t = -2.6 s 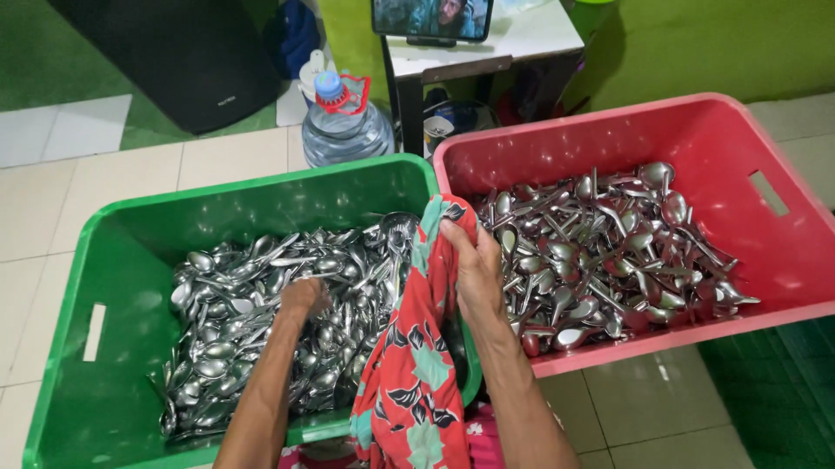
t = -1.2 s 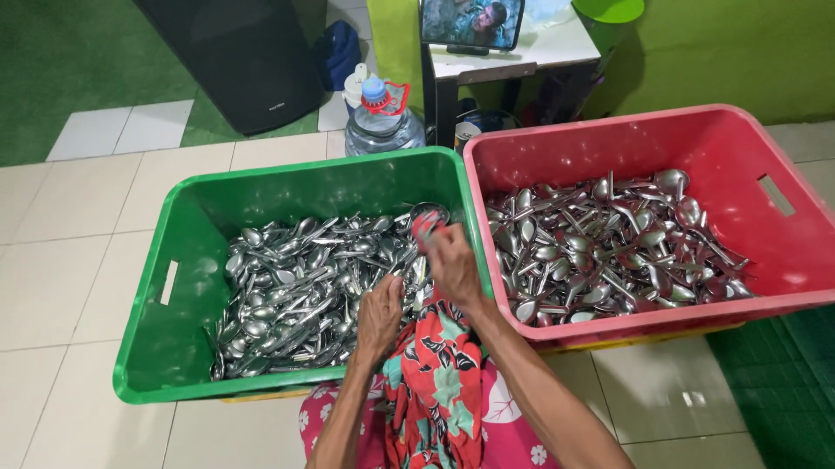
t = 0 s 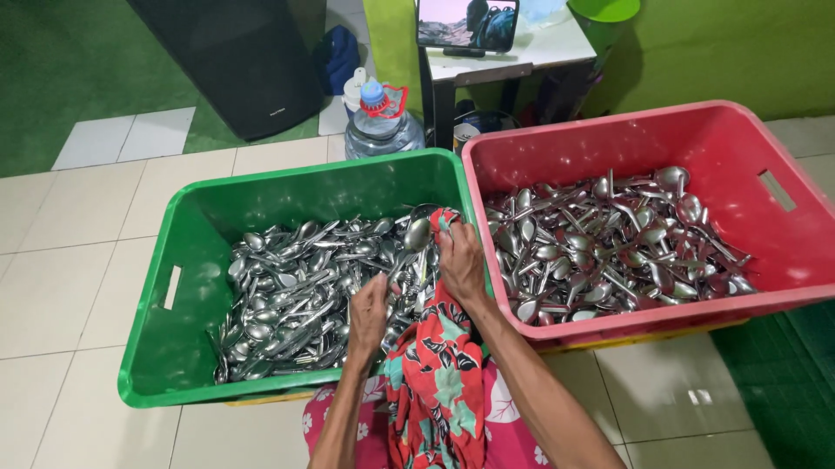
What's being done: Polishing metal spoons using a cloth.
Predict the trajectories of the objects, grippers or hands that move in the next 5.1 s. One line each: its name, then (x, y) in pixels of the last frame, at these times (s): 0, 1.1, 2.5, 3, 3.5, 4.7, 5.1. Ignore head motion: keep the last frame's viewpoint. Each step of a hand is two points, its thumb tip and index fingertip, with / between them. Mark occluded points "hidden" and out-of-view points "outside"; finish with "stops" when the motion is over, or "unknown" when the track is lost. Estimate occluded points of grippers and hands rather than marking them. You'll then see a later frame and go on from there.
red floral cloth: (437, 358) (434, 370) (438, 359) (435, 360) (443, 360) (435, 385) (434, 374)
metal spoon: (406, 253) (397, 263) (407, 262) (395, 269) (398, 256) hidden (398, 267)
left hand: (385, 283)/(399, 300) (384, 283)/(398, 285) (390, 292)/(400, 301) (410, 300)/(407, 295) (446, 292)/(435, 303) (394, 270)/(414, 281) (395, 286)/(401, 309)
right hand: (444, 233)/(445, 235) (423, 254)/(422, 252) (459, 227)/(455, 234) (432, 243)/(437, 241) (438, 240)/(445, 241) (409, 282)/(408, 274) (432, 248)/(433, 247)

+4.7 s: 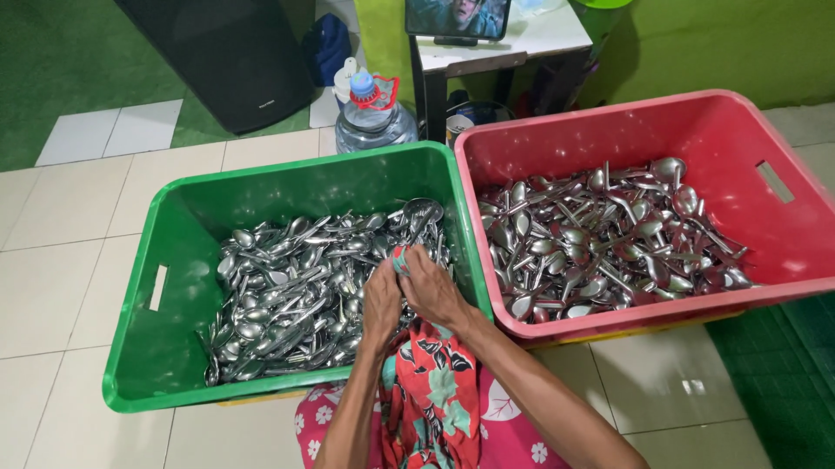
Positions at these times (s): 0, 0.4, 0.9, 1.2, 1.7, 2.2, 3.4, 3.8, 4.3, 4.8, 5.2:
red floral cloth: (431, 380) (429, 369) (427, 369) (425, 367) (423, 373) (424, 372) (427, 360) (427, 361) (426, 364) (427, 368) (431, 369)
metal spoon: hidden (392, 261) (373, 265) (366, 256) (355, 269) (355, 276) (404, 212) (404, 212) (375, 230) (348, 246) (363, 251)
left hand: (388, 264)/(408, 275) (388, 281)/(395, 304) (372, 270)/(370, 273) (375, 256)/(377, 273) (337, 248)/(345, 279) (322, 247)/(337, 265) (408, 287)/(402, 290) (404, 281)/(400, 297) (377, 254)/(388, 246) (347, 256)/(362, 247) (392, 264)/(403, 279)
right hand: (404, 277)/(402, 269) (426, 242)/(427, 240) (398, 266)/(394, 272) (388, 282)/(379, 268) (378, 289)/(380, 297) (385, 289)/(385, 299) (419, 253)/(419, 253) (420, 253)/(420, 254) (403, 266)/(399, 267) (413, 268)/(407, 267) (407, 253)/(404, 248)

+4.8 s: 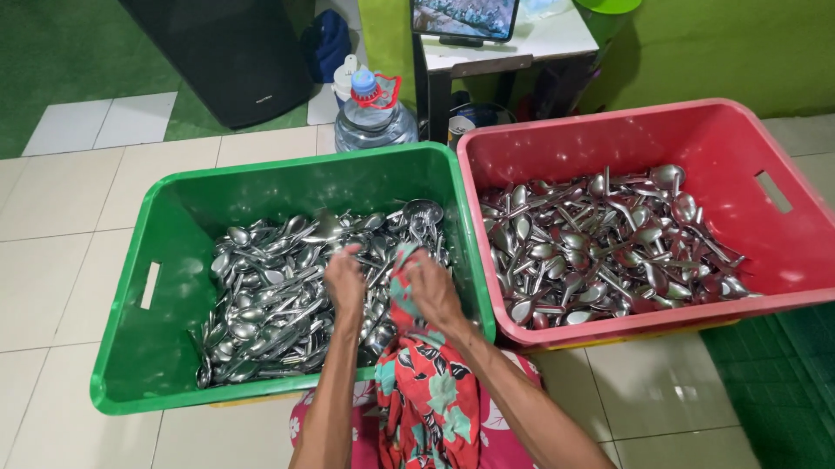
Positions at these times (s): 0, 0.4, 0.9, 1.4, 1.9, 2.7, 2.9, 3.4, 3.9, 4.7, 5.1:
metal spoon: (347, 246) (362, 251) (381, 258) (402, 265) (401, 266) (399, 268) (399, 266) (399, 261) (400, 256) stops
left hand: (346, 257)/(361, 248) (391, 265)/(402, 281) (397, 274)/(403, 293) (382, 274)/(400, 278) (390, 271)/(402, 282) (399, 280)/(404, 292) (395, 278)/(406, 293) (387, 273)/(396, 279) (392, 276)/(400, 287) stops
right hand: (413, 271)/(406, 269) (408, 255)/(405, 250) (411, 261)/(409, 255) (432, 235)/(431, 225) (409, 247)/(402, 236) (417, 240)/(411, 236) (438, 233)/(432, 226) (408, 245)/(406, 240) (424, 240)/(423, 226) (433, 228)/(435, 231) (441, 229)/(442, 226)

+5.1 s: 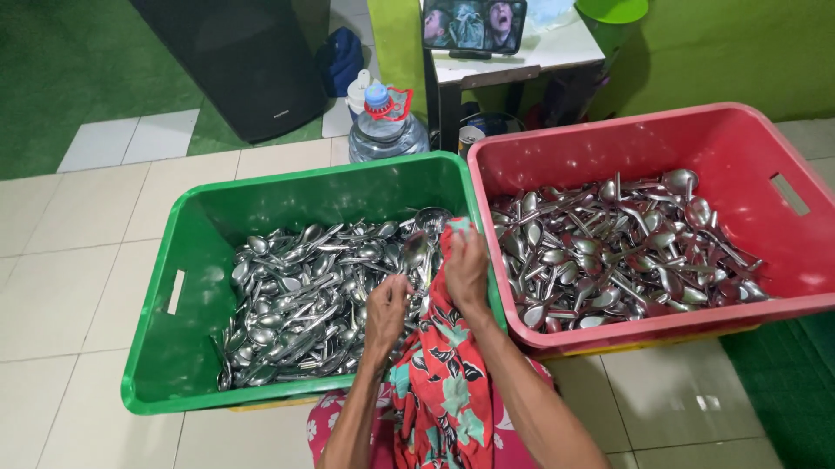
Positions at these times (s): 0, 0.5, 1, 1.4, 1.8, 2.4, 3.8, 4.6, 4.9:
red floral cloth: (444, 362) (441, 362) (441, 365) (441, 375) (437, 379) (432, 384) (443, 362) stops
metal spoon: (408, 258) (398, 255) (406, 262) (413, 269) (421, 276) (381, 264) (494, 223) (495, 219) (512, 210)
left hand: (402, 280)/(412, 297) (391, 276)/(406, 293) (410, 280)/(422, 301) (418, 283)/(431, 306) (398, 275)/(405, 300) (362, 236)/(374, 242) (327, 417)/(342, 404) (287, 413)/(294, 408) (253, 460)/(255, 454)
right hand: (452, 236)/(453, 233) (451, 245)/(447, 249) (414, 264)/(423, 242) (443, 246)/(437, 269) (419, 261)/(410, 271) (395, 288)/(408, 305) (491, 251)/(473, 254) (494, 246)/(478, 243) (505, 247)/(491, 251)

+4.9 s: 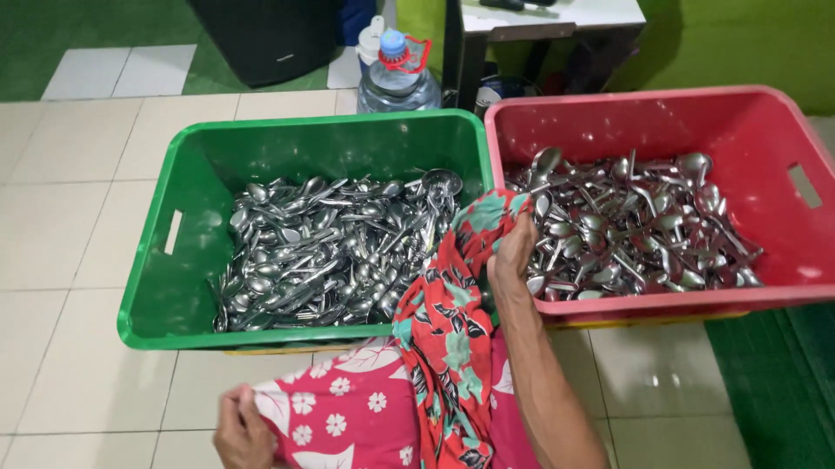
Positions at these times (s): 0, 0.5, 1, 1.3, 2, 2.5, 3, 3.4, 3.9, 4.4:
red floral cloth: (450, 319) (454, 319) (450, 300) (451, 293) (441, 341) (446, 342) (445, 330) (445, 328) (445, 344) (446, 337)
metal spoon: hidden hidden hidden hidden (404, 222) (415, 218) (420, 217) (413, 216) (419, 226) (426, 228)
left hand: (256, 393)/(258, 389) (331, 313)/(339, 310) (411, 235)/(404, 232) (404, 226)/(398, 219) (400, 223)/(412, 236) (417, 231)/(418, 245) (416, 230)/(418, 234) (405, 230)/(409, 232) (410, 236)/(417, 249) (414, 240)/(422, 253)
right hand: (523, 213)/(509, 215) (528, 206)/(499, 195) (485, 213)/(485, 205) (464, 203)/(481, 198) (424, 224)/(417, 207) (436, 214)/(429, 202) (455, 207)/(449, 219) (453, 204)/(447, 201) (425, 219)/(428, 218) (447, 201)/(451, 201)

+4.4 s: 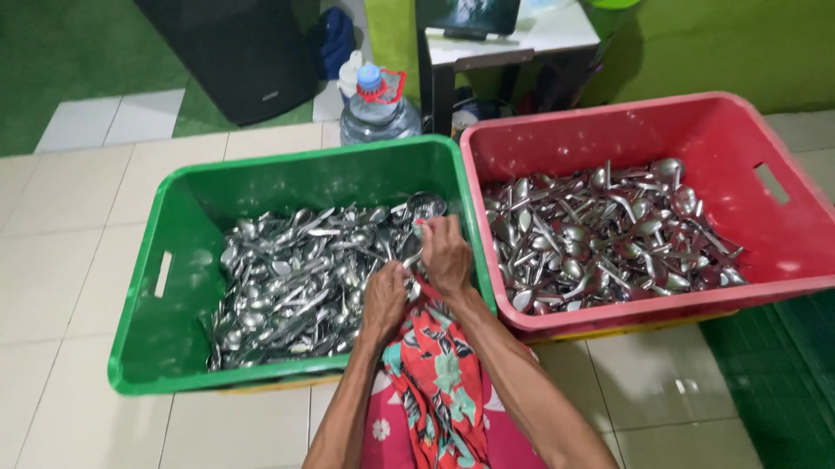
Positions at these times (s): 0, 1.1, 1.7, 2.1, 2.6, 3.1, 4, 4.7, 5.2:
metal spoon: (408, 254) (423, 265) (392, 287) (366, 261) (397, 250) (403, 256) (386, 261) (393, 273) (391, 253)
left hand: (397, 267)/(407, 279) (400, 258)/(404, 261) (366, 248)/(376, 247) (349, 246)/(357, 244) (384, 269)/(383, 263) (400, 266)/(400, 263) (385, 276)/(393, 249) (390, 255)/(397, 236) (385, 251)/(391, 232)
right hand: (427, 226)/(431, 225) (419, 239)/(419, 230) (389, 271)/(385, 267) (385, 304)/(387, 308) (431, 235)/(430, 237) (427, 240)/(427, 237) (402, 257)/(407, 241) (399, 250)/(401, 245) (392, 263)/(394, 258)

